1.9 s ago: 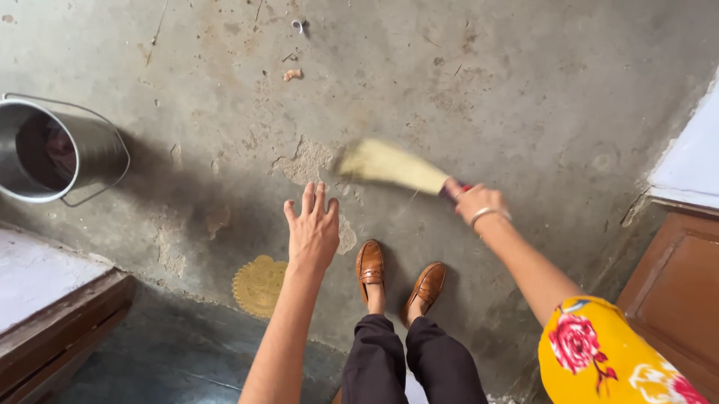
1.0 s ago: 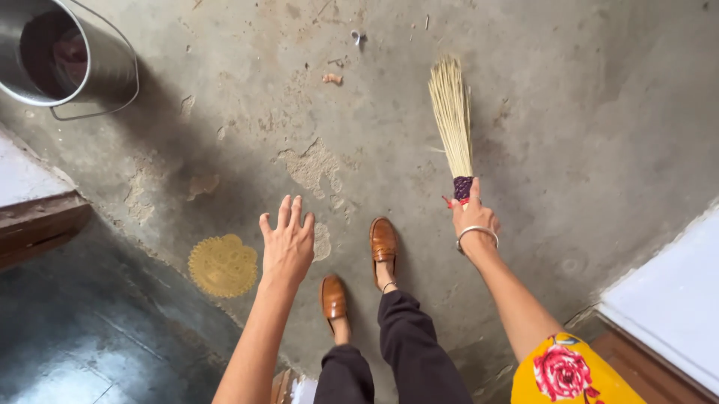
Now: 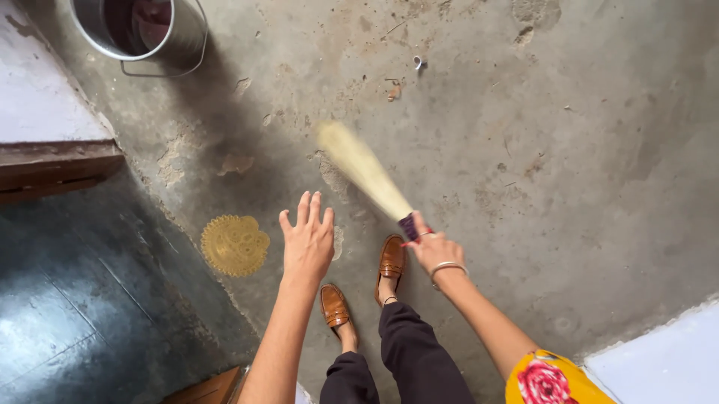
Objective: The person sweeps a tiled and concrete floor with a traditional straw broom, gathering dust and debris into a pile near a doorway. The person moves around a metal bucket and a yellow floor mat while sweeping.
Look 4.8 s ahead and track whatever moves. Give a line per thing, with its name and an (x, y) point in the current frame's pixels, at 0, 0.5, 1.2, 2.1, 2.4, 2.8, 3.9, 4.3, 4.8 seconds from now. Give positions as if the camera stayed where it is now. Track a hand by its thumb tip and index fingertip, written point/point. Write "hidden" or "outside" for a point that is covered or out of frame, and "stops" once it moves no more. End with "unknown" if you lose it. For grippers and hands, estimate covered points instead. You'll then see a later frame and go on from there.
straw hand broom: (371, 180) (490, 117) (451, 104) (421, 80) (310, 147) (410, 55) (395, 54) (382, 22) (411, 74)
left hand: (323, 230)/(325, 215) (313, 219)/(318, 203) (291, 169)/(295, 149) (260, 152)/(264, 137) (262, 145)/(265, 129) (243, 135)/(248, 121) (269, 112)/(270, 103) (278, 102)/(281, 78) (149, 80)/(132, 19)
right hand: (409, 244)/(418, 212) (479, 184)/(508, 160) (456, 163)/(482, 138) (416, 154)/(442, 124) (352, 191)/(353, 158) (411, 114)/(436, 89) (439, 110)/(456, 79) (413, 62)/(415, 39) outside

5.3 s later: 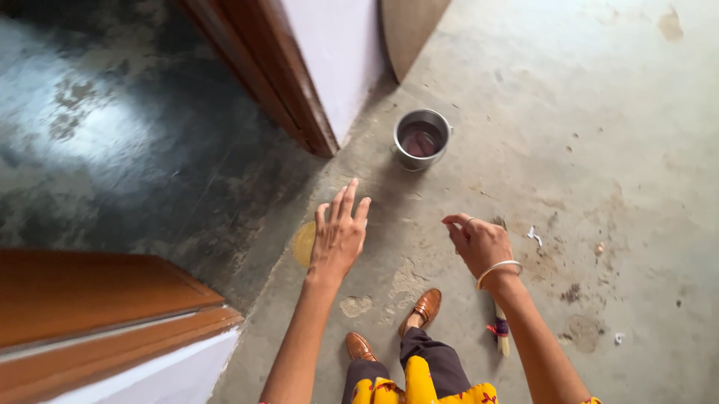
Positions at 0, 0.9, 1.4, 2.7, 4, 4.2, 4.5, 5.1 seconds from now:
left hand: (362, 221)/(365, 197) (153, 305)/(136, 280) (169, 250)/(158, 226) (314, 244)/(316, 219) (175, 179)/(165, 157) (72, 161)/(59, 139) outside outside
right hand: (449, 225)/(446, 222) (242, 266)/(232, 253) (354, 237)/(342, 214) (530, 234)/(513, 213) (300, 138)/(279, 101) (185, 114)/(145, 56) (79, 70)/(27, 10) outside

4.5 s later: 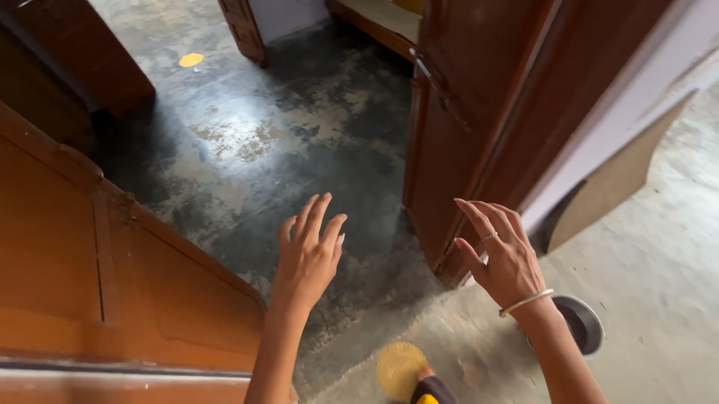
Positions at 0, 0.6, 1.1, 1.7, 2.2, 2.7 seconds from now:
left hand: (340, 236)/(340, 215) (310, 101)/(308, 86) (283, 74)/(282, 61) (270, 17)/(270, 5) outside outside
right hand: (457, 241)/(462, 198) (407, 96)/(404, 67) (347, 51)/(346, 32) outside outside outside

